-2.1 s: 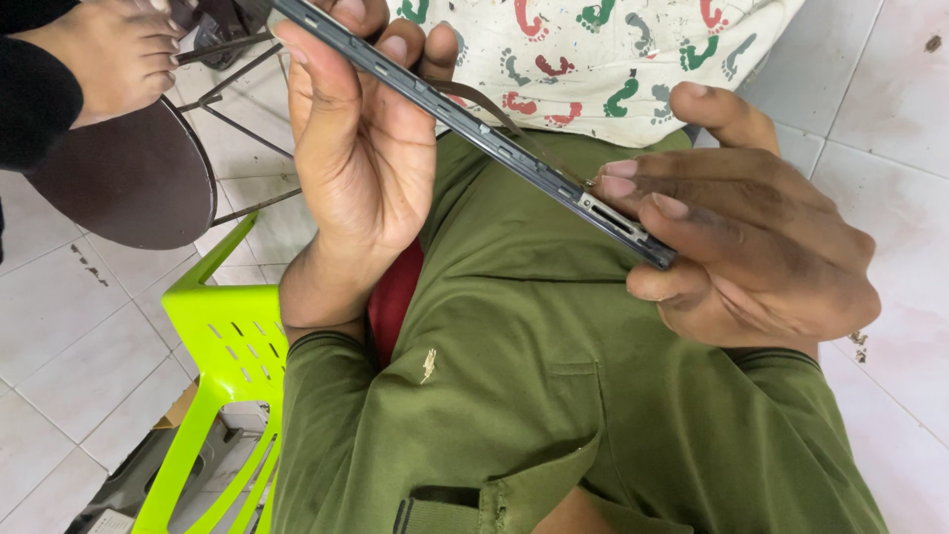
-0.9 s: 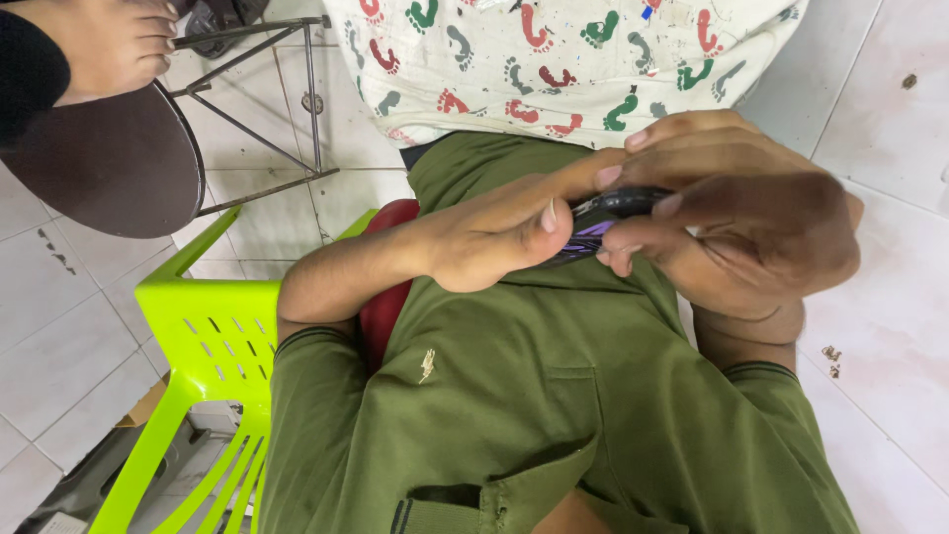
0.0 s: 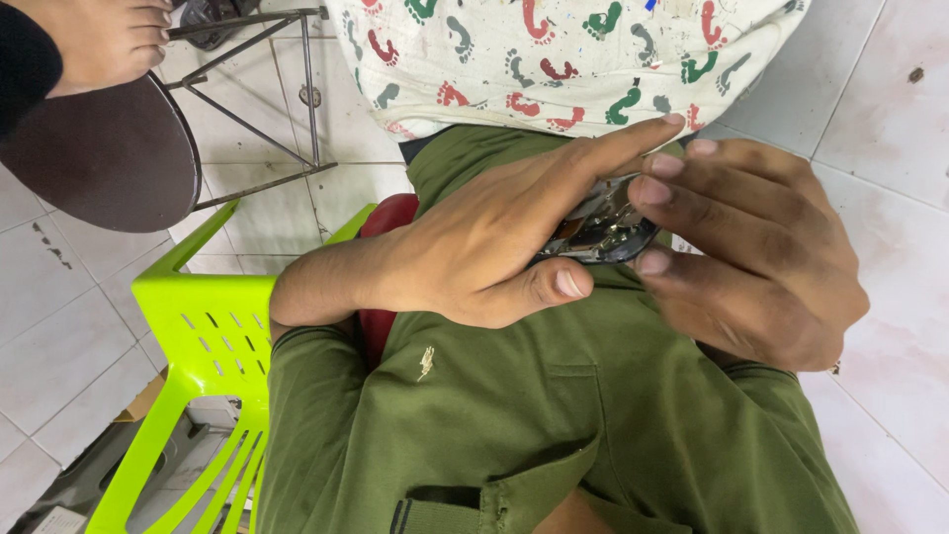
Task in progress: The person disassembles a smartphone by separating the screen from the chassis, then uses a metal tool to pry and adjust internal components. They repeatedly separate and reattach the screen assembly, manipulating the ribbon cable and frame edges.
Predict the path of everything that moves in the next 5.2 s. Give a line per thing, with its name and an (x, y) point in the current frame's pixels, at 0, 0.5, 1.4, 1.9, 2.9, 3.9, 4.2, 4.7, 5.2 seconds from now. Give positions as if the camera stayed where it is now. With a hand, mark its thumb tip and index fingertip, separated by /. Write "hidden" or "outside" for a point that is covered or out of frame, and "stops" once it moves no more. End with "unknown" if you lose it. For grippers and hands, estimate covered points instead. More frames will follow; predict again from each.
black smartphone with loose screen: (601, 230) (608, 234) (620, 240) (601, 262) (599, 275) (587, 270) (580, 273) stops
left hand: (563, 279)/(629, 134) (578, 278)/(606, 165) (575, 247)/(608, 141) (577, 250)/(634, 217) (550, 321)/(633, 231) (592, 305)/(636, 276) (602, 294)/(643, 260) (581, 304)/(663, 235) (560, 292)/(653, 226)
right hand: (624, 243)/(660, 246) (628, 251)/(670, 236) (656, 252)/(664, 242) (678, 267)/(683, 207) (626, 341)/(643, 280) (603, 275)/(587, 212) (617, 246)/(602, 215) (719, 172)/(752, 141) (594, 246)/(597, 192)

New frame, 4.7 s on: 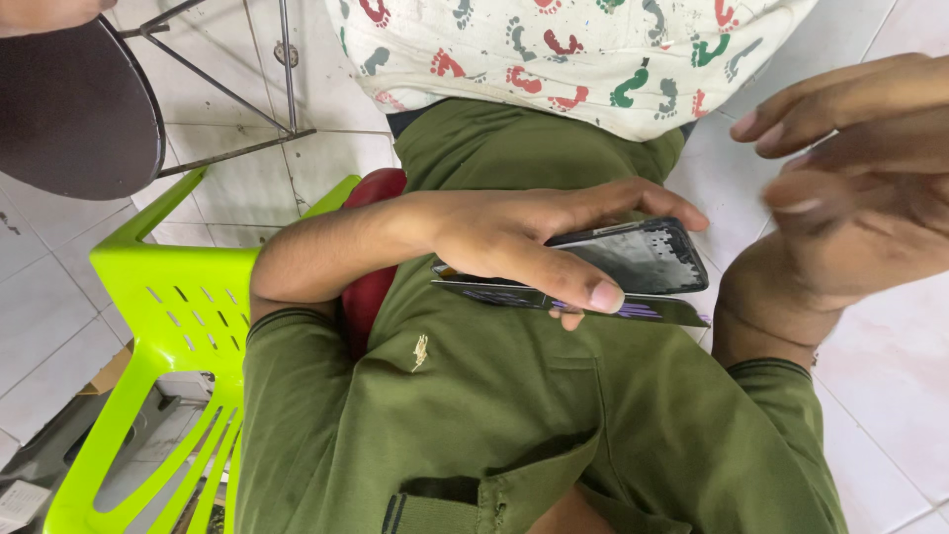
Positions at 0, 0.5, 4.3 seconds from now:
black smartphone with loose screen: (601, 271) (599, 270) (566, 284)
left hand: (607, 300)/(690, 228) (586, 287)/(681, 217) (589, 224)/(696, 212)
right hand: (759, 162)/(795, 130) (619, 238)/(631, 178) unknown

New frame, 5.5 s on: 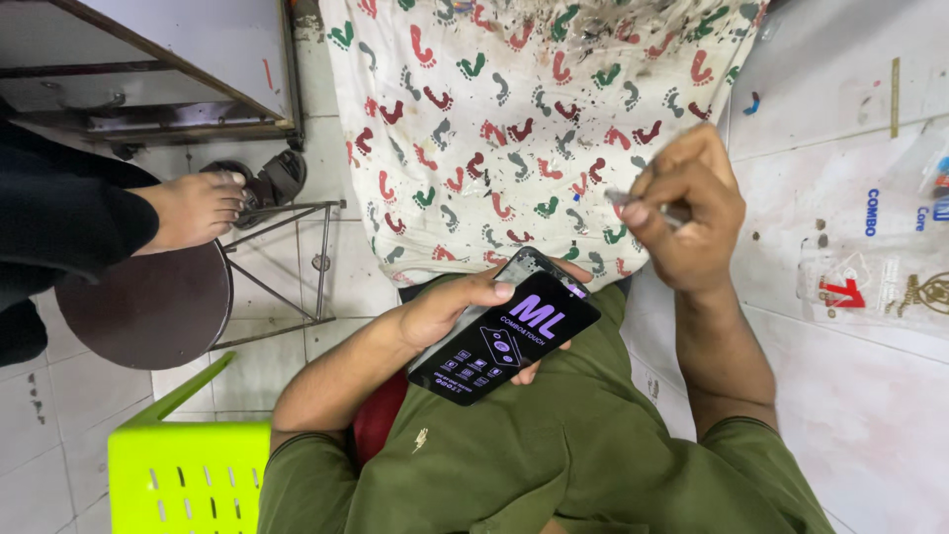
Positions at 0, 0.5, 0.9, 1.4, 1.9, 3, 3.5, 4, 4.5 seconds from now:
black smartphone with loose screen: (504, 328) (505, 332) (497, 310) (494, 306) (496, 306) (482, 318) (472, 326) (486, 330) (487, 327)
small metal nippers: (649, 211) (620, 260) (600, 280) (591, 277) (588, 277) (584, 277) (604, 262) (587, 307) (585, 305)
left hand: (508, 290)/(576, 283) (534, 320)/(585, 285) (528, 332)/(560, 283) (524, 326)/(552, 276) (524, 328)/(548, 280) (514, 341)/(548, 309) (510, 343)/(556, 318) (512, 353)/(547, 305) (516, 348)/(547, 299)
right hand: (630, 203)/(644, 204) (592, 265)/(653, 261) (599, 298)/(629, 293) (589, 289)/(623, 291) (587, 291)/(619, 290) (580, 294)/(607, 287) (619, 258)/(642, 280) (592, 319)/(618, 322) (590, 314)/(616, 321)

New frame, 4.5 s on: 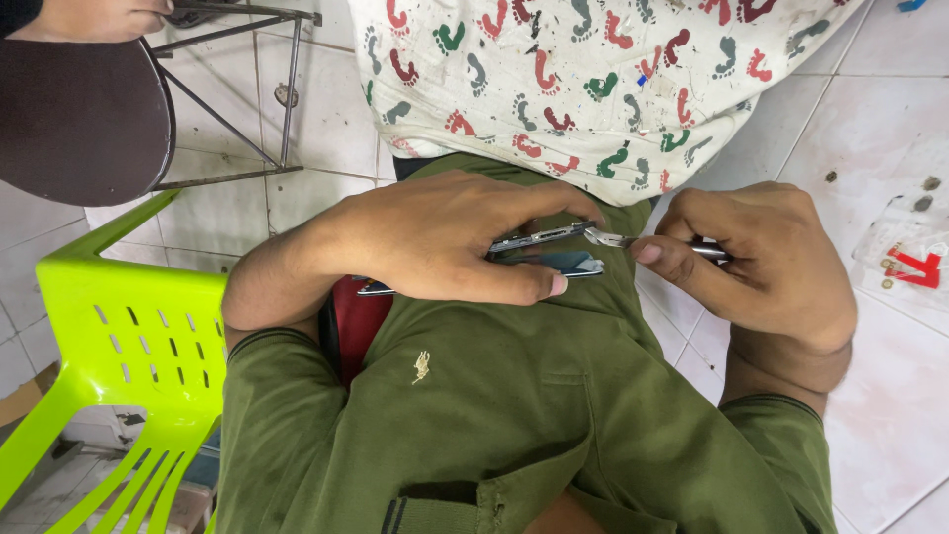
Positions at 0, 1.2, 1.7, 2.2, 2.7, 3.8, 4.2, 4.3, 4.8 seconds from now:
black smartphone with loose screen: (512, 255) (507, 251) (515, 263) (516, 284) (475, 289) (491, 267) (489, 260) stops
small metal nippers: (652, 246) (607, 232) (632, 261) (635, 289) (706, 94) (582, 88) stops
left hand: (551, 293)/(594, 224) (532, 288)/(574, 216) (543, 308)/(609, 232) (536, 329)/(590, 290) (501, 312)/(578, 312) (552, 278)/(591, 239) (553, 265)/(580, 231) (552, 263)/(577, 233) (549, 273)/(575, 222)
right hand: (645, 250)/(675, 261) (621, 231)/(623, 254) (650, 232)/(659, 287) (654, 279)/(671, 310) (733, 95)/(703, 134) (587, 250)/(594, 221) (581, 225)/(590, 218) (577, 222)/(594, 211) (575, 224)/(577, 208)

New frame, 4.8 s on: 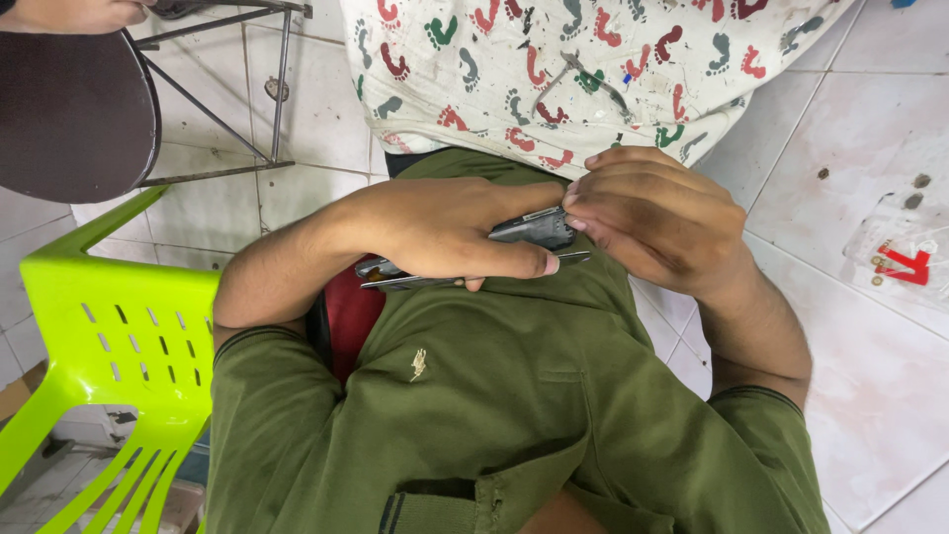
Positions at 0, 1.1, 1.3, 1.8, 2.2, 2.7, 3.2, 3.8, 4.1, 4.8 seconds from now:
black smartphone with loose screen: (492, 249) (491, 256) (504, 258) (586, 162) (570, 167) (575, 170) (606, 208) (603, 243) (614, 251) (608, 212)
left hand: (547, 266)/(572, 215) (548, 268)/(579, 228) (548, 257)/(609, 227) (530, 220)/(627, 97) (492, 219)/(601, 84) (536, 177)/(594, 105) (572, 233)/(609, 178) (588, 259)/(621, 213) (597, 267)/(631, 221) (586, 202)/(612, 175)
right hand: (572, 217)/(575, 201) (581, 228)/(575, 198) (628, 217)/(640, 180) (555, 255)/(640, 157) (521, 246)/(524, 188) (528, 234)/(535, 204) (552, 219)/(563, 181) (673, 249)/(666, 217) (674, 256)/(682, 225) (567, 240)/(613, 224)

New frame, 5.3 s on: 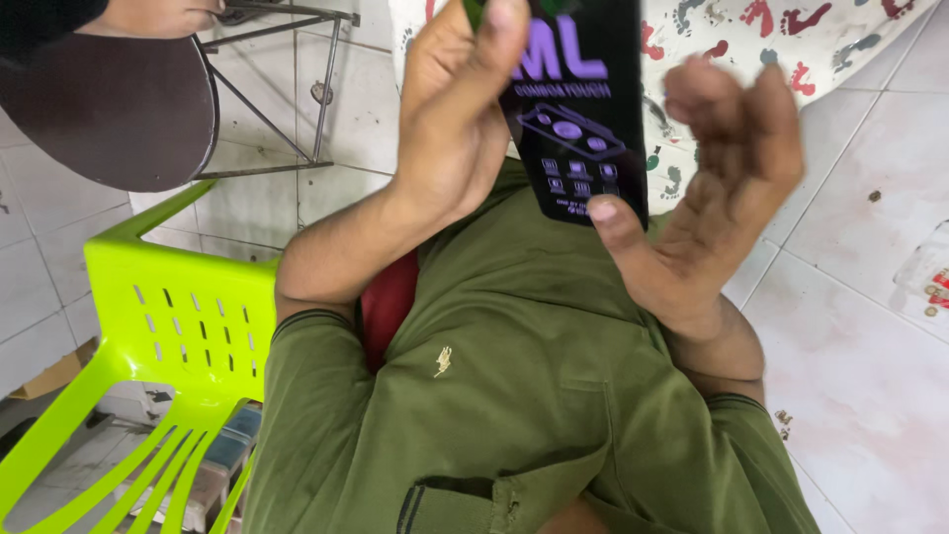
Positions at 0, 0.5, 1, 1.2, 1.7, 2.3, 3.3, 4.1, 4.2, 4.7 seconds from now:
black smartphone with loose screen: (575, 96) (550, 86) (595, 100) (629, 114) (677, 225) (670, 186) (651, 190) (585, 127) stops
left hand: (510, 39)/(548, 59) outside outside (558, 50)/outside (635, 216)/(646, 193) (664, 268)/(661, 250) (646, 241)/(646, 188) (451, 3)/outside (448, 3)/outside (457, 25)/(466, 40)
right hand: (596, 192)/(755, 95) (601, 208)/(651, 141) (655, 205)/(736, 176) (685, 202)/(784, 182) (632, 276)/(721, 227) (654, 306)/(709, 286) (650, 243)/(657, 205) (654, 271)/(674, 194) (663, 269)/(675, 197) (650, 236)/(677, 205)

